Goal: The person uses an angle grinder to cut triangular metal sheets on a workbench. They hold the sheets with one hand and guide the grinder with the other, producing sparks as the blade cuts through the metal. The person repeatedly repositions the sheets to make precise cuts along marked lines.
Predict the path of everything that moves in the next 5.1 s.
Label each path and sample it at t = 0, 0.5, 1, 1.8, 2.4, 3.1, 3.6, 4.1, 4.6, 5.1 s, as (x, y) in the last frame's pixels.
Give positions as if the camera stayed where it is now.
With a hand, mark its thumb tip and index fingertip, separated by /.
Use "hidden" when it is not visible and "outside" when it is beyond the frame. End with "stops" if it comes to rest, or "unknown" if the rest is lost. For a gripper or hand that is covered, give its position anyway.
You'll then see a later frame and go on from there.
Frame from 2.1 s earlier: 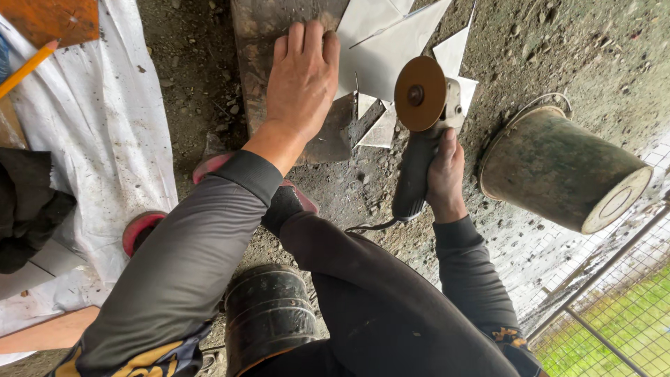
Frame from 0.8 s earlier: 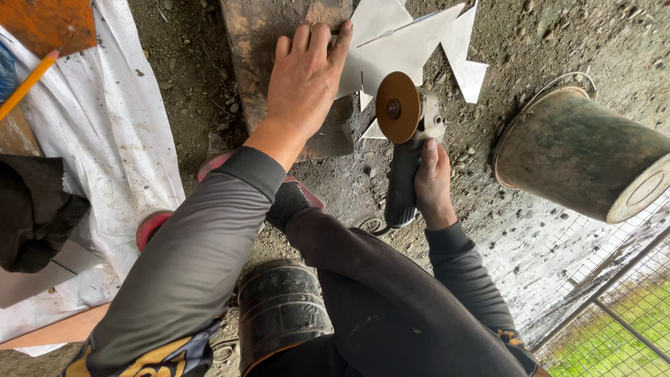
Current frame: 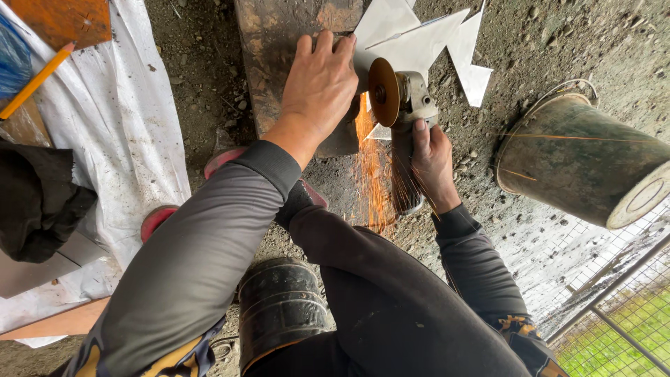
angle grinder: (405, 130) (406, 123) (402, 121) (402, 116) (403, 113) (404, 111) (405, 110) (403, 114) (418, 134) (409, 181)
small pointed metal sheet: (368, 49) (368, 47) (365, 43) (367, 36) (369, 34) (370, 32) (372, 31) (373, 31) (376, 39) (389, 38)
jagged metal offcut: (415, 45) (419, 44) (419, 43) (424, 40) (429, 38) (431, 37) (433, 36) (408, 51) stops
left hand: (340, 76)/(333, 71) (336, 78)/(334, 69) (336, 81)/(338, 61) (335, 83)/(334, 69) (333, 80)/(340, 54) (334, 84)/(331, 84) (336, 83)/(333, 80) (337, 83)/(334, 78) (339, 76)/(351, 41) (358, 62)/(371, 21)
right hand: (419, 122)/(415, 135) (421, 115)/(413, 123) (418, 112)/(411, 118) (419, 107)/(410, 117) (417, 106)/(412, 125) (418, 103)/(410, 117) (418, 102)/(411, 117) (416, 104)/(412, 124) (446, 133)/(418, 133) (433, 181)/(406, 180)

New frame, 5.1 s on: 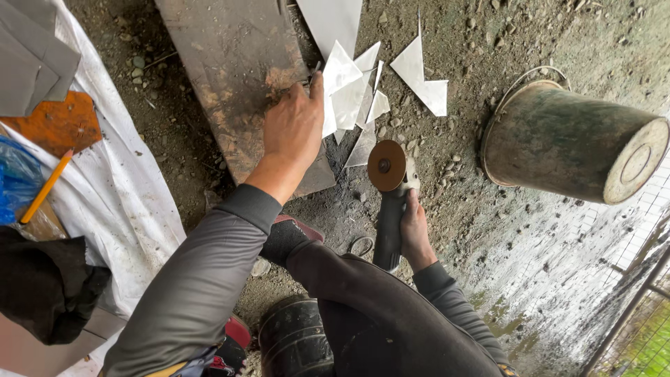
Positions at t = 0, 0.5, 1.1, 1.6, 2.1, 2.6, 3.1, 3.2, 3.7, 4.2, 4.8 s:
angle grinder: (395, 197) (403, 205) (408, 203) (402, 196) (385, 176) (376, 146) (372, 143) (371, 143) (369, 138) (368, 133) (364, 140)
small pointed metal sheet: (331, 84) (337, 92) (373, 91) (292, 109) (275, 110) (268, 122) stops
jagged metal offcut: (347, 97) (374, 97) (399, 79) stops
left hand: (310, 110)/(312, 74) (365, 125)/(362, 130) (355, 87)/(351, 71) (288, 97)/(273, 93) (292, 115)/(291, 90) (311, 154)/(294, 116) (310, 155)/(296, 118) (310, 155)/(296, 117) (310, 155)/(297, 117) (309, 154)/(296, 118) (313, 147)/(305, 123)
right hand: (415, 192)/(394, 196) (426, 204)/(401, 207) (432, 200)/(404, 202) (425, 194)/(399, 194) (404, 174)/(388, 175) (386, 143)/(381, 144) (383, 137)/(379, 137) (383, 137)/(379, 138) (380, 130)/(378, 133) (381, 128)/(381, 138) (381, 135)/(384, 145)

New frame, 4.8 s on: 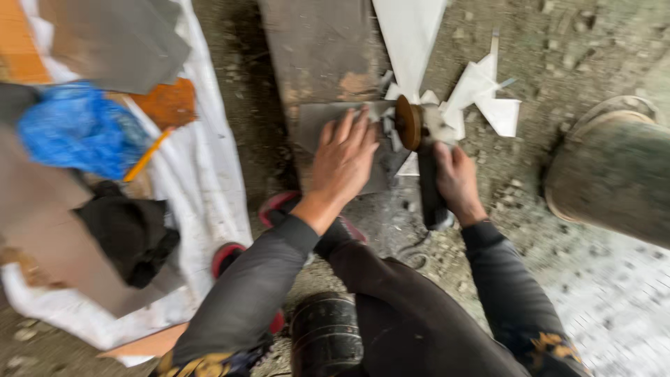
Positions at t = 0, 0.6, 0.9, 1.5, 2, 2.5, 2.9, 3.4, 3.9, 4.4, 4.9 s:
angle grinder: (425, 149) (474, 193) (473, 191) (450, 216) (457, 215) (456, 213) (440, 201) (427, 202) (427, 191) (426, 188) (426, 184)
small pointed metal sheet: (335, 120) (346, 128) (330, 148) outside (148, 67) stops
large triangular metal sheet: (408, 29) (408, 29) (408, 29) (408, 29) (433, 25) (453, 24) (313, 115) (323, 157) stops
left hand: (378, 147)/(373, 123) (386, 131)/(364, 100) (336, 120)/(326, 116) outside outside outside (275, 144)/(273, 138) (299, 170)/(291, 161) (296, 179)/(292, 169) (298, 180)/(294, 171) (299, 182)/(297, 172)
right hand: (444, 145)/(445, 157) (498, 192)/(477, 189) (498, 192)/(475, 192) (473, 214)/(450, 213) (484, 216)/(455, 213) (483, 214)/(456, 208) (471, 199)/(444, 192) (449, 198)/(437, 200) (445, 189)/(433, 188) (443, 186)/(432, 186) (444, 182)/(432, 186)

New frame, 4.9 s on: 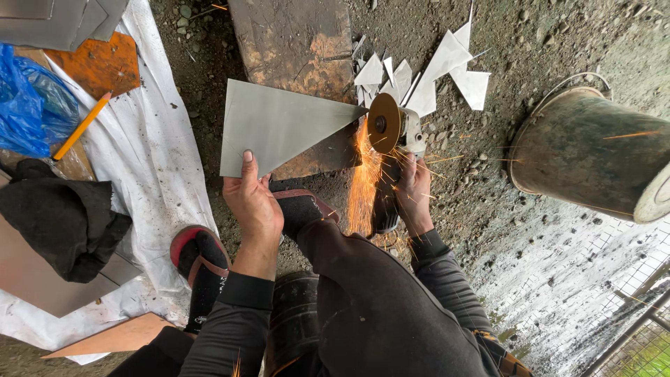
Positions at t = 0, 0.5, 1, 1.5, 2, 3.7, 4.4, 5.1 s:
angle grinder: (393, 157) (393, 156) (390, 156) (390, 164) (409, 169) (393, 169) (394, 173) (400, 164)
large triangular metal sheet: (274, 123) (273, 122) (270, 122) (245, 109) (336, 80) (348, 61) (328, 68) (323, 70)
left hand: (246, 155)/(246, 144) (246, 154)/(246, 146) (244, 155)/(244, 145) (209, 131)/(199, 117) (365, 51)/(369, 13) (346, 39)/outside (314, 93)/(298, 42) (314, 96)/(317, 57)
right hand: (411, 155)/(399, 159) (411, 155)/(399, 159) (407, 155)/(396, 158) (410, 161)/(394, 164) (431, 167)/(410, 165) (412, 167)/(401, 156) (411, 170)/(402, 167) (419, 166)/(407, 165)

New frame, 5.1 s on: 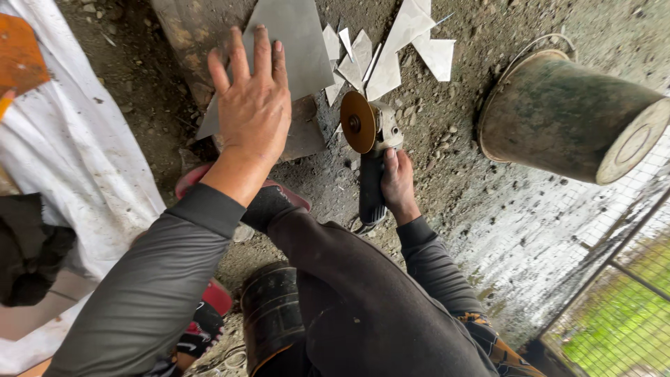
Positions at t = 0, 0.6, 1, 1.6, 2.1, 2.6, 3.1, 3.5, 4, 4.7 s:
angle grinder: (372, 153) (368, 155) (364, 142) (363, 139) (367, 133) (368, 130) (364, 132) (366, 125) (367, 120) (365, 113)
left hand: (276, 88)/(275, 44) (278, 77)/(271, 39) (286, 85)/(277, 77) (285, 90)/(275, 75) (285, 89)/(274, 68) (286, 90)/(277, 68) (285, 89)/(275, 62) (285, 91)/(275, 67) (287, 91)/(278, 68) (288, 96)/(280, 75)
right hand: (391, 153)/(379, 153) (386, 152)/(378, 154) (380, 143)/(374, 142) (380, 135)/(376, 142) (385, 131)/(377, 135) (383, 125)/(379, 135) (380, 127)/(372, 134) (381, 121)/(376, 131) (383, 117)/(377, 126) (380, 109)/(373, 117)

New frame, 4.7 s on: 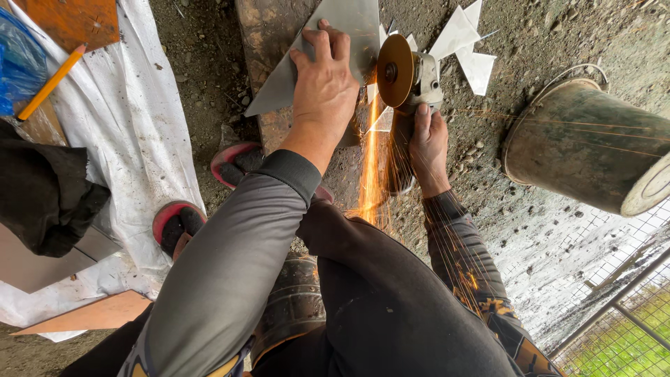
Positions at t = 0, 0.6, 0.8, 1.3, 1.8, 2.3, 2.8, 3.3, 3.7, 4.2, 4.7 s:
angle grinder: (405, 109) (407, 100) (408, 95) (408, 88) (409, 82) (407, 98) (404, 127) (403, 130) (404, 126) stops
right hand: (424, 106)/(411, 114) (425, 98)/(409, 108) (427, 92)/(413, 103) (429, 83)/(415, 96) (428, 77)/(414, 90) (427, 94)/(412, 105) (421, 124)/(412, 137) (424, 126)/(410, 130) (423, 122)/(409, 131) stops

